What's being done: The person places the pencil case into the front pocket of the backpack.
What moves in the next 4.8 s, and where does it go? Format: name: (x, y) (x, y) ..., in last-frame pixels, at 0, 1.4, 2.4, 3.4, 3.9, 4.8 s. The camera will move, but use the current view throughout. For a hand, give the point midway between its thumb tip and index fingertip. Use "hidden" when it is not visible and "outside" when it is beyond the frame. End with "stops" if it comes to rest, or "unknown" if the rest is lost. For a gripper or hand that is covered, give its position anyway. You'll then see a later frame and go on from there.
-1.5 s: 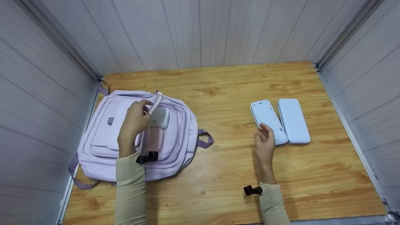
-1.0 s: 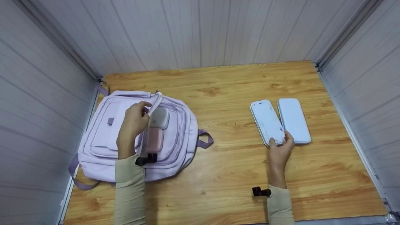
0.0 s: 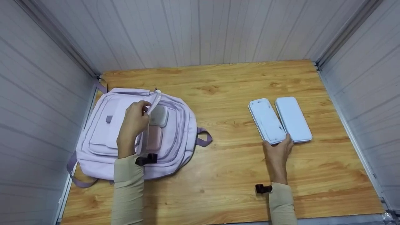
light blue pencil case with printed lid: (267, 121) (267, 121) (266, 120) (238, 112) (212, 116) (177, 118)
right hand: (275, 135) (276, 134) (276, 133) (250, 124) (227, 123) (197, 120)

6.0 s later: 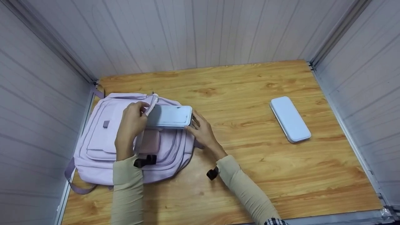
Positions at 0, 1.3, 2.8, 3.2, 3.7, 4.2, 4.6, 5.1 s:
light blue pencil case with printed lid: (169, 117) (161, 117) (157, 116) (157, 116) stops
right hand: (187, 117) (176, 117) (170, 118) (170, 118) (168, 118) (167, 119) (171, 118) (178, 116)

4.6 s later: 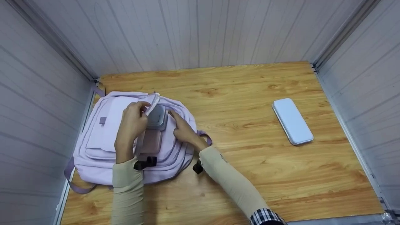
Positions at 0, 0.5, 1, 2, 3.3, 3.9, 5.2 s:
right hand: (172, 118) (180, 116) (195, 120) (234, 120) (291, 129) (301, 135) (301, 133)

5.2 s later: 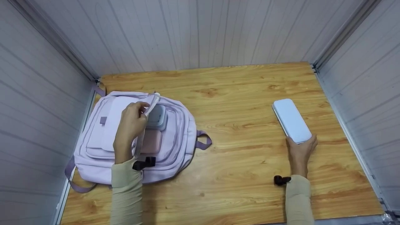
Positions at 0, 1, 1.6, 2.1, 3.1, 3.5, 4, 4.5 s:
plain light blue pencil case: (292, 121) (292, 117) (282, 111) (262, 110) (225, 117) (210, 124) (195, 134) (183, 141)
right hand: (300, 133) (300, 129) (293, 124) (275, 122) (242, 126) (228, 130) (214, 137) (203, 142)

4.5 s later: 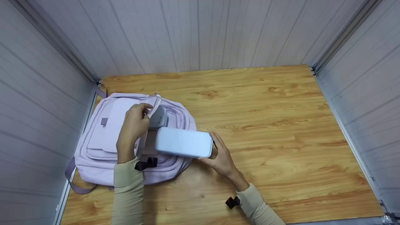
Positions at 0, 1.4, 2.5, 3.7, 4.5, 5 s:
plain light blue pencil case: (184, 142) (167, 145) (166, 144) (161, 143) (159, 140) (158, 140)
right hand: (203, 143) (182, 147) (186, 146) (174, 144) (172, 143) (170, 142)

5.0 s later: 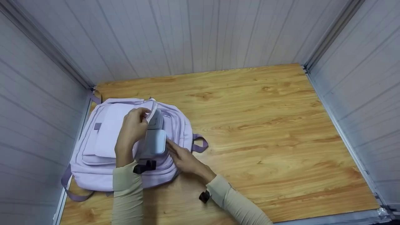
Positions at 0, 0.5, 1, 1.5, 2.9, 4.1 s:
plain light blue pencil case: (154, 143) (152, 143) (150, 143) (150, 143) (146, 144) hidden
left hand: (145, 114) (144, 114) (144, 114) (145, 114) (142, 113) (160, 121)
right hand: (166, 145) (164, 146) (162, 145) (162, 145) (159, 146) (187, 127)

